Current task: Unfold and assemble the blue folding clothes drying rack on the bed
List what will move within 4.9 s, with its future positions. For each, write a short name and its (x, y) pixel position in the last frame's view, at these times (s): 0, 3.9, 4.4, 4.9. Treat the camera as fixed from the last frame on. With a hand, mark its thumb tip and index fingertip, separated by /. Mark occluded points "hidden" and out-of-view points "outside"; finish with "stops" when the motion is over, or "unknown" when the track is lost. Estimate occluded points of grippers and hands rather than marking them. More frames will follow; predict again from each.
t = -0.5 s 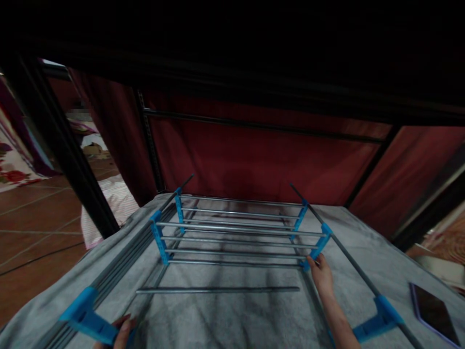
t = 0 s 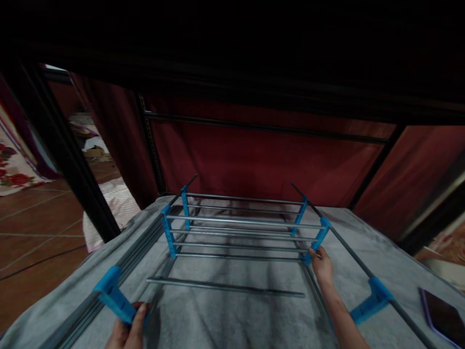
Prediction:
metal drying rack with blue connectors: (242, 246) (245, 238) (238, 234) (236, 230)
left hand: (149, 302)/(145, 304) (178, 234)/(165, 221) (181, 218)/(170, 210) (187, 233)/(175, 219)

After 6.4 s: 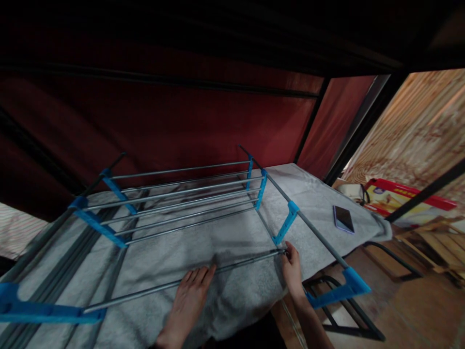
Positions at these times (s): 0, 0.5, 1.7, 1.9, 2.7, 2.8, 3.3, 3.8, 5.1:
gray metal rod: (200, 275) (192, 286) (194, 281) (195, 280) (194, 276) (191, 277) (191, 269) (202, 258) (202, 258)
left hand: (197, 287)/(216, 268) (184, 299)/(200, 281) (190, 291)/(207, 274) (190, 291)/(207, 274) (192, 285)/(205, 271) (189, 286)/(203, 272) (204, 265)/(205, 255) (250, 211)/(256, 204) (253, 210)/(259, 205)
right hand: (284, 255)/(286, 244) (280, 255)/(281, 242) (279, 251)/(277, 239) (280, 251)/(277, 240) (277, 247)/(275, 239) (277, 247)/(276, 239) (278, 249)/(278, 249) (277, 249)/(278, 252) (276, 247)/(276, 250)

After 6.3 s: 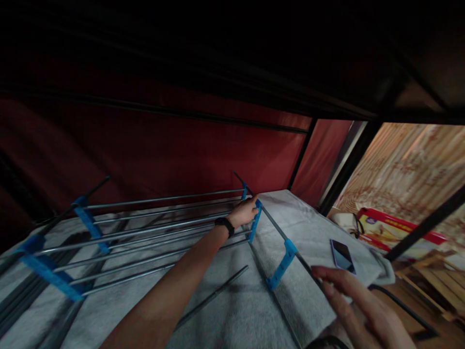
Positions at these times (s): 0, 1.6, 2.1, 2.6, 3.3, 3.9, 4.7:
gray metal rod: (182, 322) (182, 322) (182, 322) (162, 341) outside outside outside
left hand: (256, 212)/(259, 198) (256, 213)/(261, 207) (249, 231)/(258, 216) (173, 337)/(192, 312) outside/(207, 322) (185, 348)/(210, 320) outside/(214, 321)
right hand: (315, 294)/(308, 276) (269, 219)/(269, 224) (300, 234)/(295, 231) outside (273, 301)/(273, 282) stops

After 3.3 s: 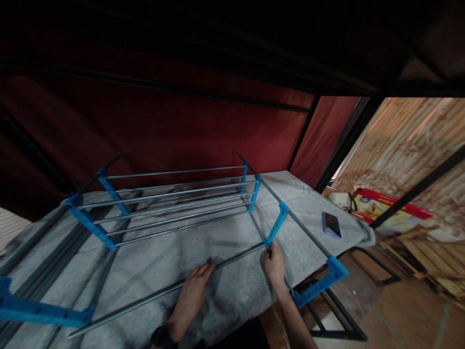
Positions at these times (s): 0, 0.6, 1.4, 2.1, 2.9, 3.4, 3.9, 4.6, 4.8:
metal drying rack with blue connectors: (185, 215) (185, 217) (187, 217) (196, 221) stops
gray metal rod: (185, 281) (186, 279) (187, 282) (193, 281) (197, 280) (199, 279) (202, 278) stops
left hand: (197, 284)/(215, 267) (199, 280)/(217, 265) (202, 283)/(220, 266) (195, 291)/(205, 270) (154, 308)/(170, 288) (163, 304)/(173, 288) stops
right hand: (268, 254)/(269, 242) (267, 255)/(269, 242) (268, 255)/(269, 243) (255, 267)/(258, 251) (228, 276)/(218, 267) (227, 275)/(217, 269) stops

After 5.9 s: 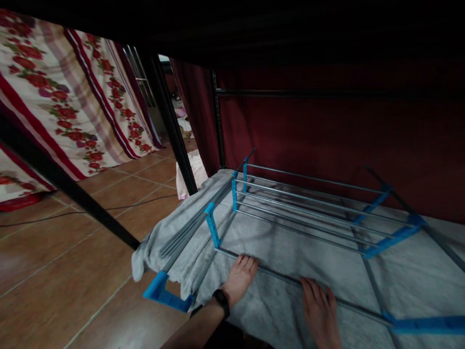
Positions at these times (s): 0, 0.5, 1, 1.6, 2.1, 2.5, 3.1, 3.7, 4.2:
left hand: (252, 269)/(259, 264) (255, 268)/(259, 265) (219, 262)/(219, 254) (216, 255)/(219, 243) (214, 255)/(219, 246) (214, 252)/(218, 246) stops
right hand: (310, 298)/(299, 281) (287, 285)/(272, 271) (289, 287)/(271, 271) (266, 278)/(259, 265) (223, 254)/(218, 252) (228, 254)/(219, 252) (227, 252)/(219, 250) stops

